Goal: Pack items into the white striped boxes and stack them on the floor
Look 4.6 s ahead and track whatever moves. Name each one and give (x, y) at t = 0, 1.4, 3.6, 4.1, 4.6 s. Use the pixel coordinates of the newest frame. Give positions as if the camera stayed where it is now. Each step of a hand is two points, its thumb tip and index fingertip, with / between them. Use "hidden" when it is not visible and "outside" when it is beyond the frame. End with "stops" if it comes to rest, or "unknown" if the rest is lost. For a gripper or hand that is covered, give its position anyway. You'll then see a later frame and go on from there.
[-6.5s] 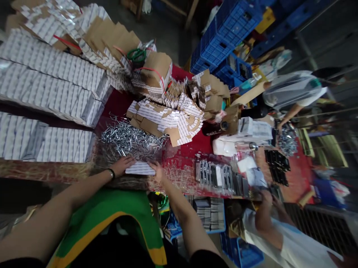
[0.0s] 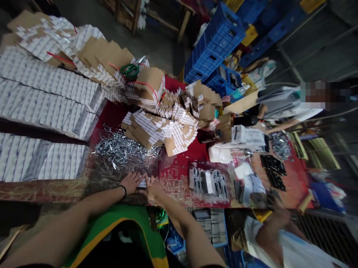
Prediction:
white striped box: hidden (128, 188) (141, 182) (140, 175) (139, 179)
left hand: (139, 189)/(145, 177) (117, 185)/(119, 177) (134, 184)/(135, 176) (136, 176)/(137, 165) (130, 182)/(137, 172)

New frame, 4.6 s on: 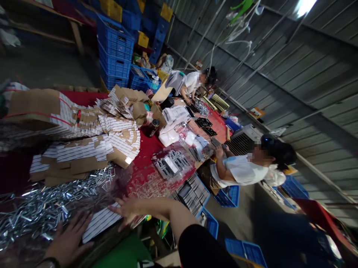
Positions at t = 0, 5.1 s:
bunch of bagged metal handles: (171, 164) (145, 180)
left hand: (91, 236)/(96, 216) (63, 267)/(53, 263)
right hand: (113, 229)/(109, 209) (149, 175)/(150, 173)

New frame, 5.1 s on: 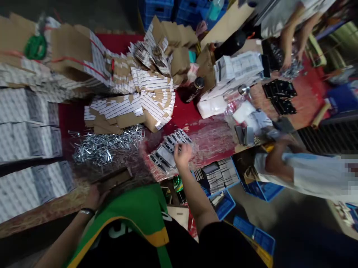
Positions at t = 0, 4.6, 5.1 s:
left hand: (107, 188)/(102, 183) outside outside

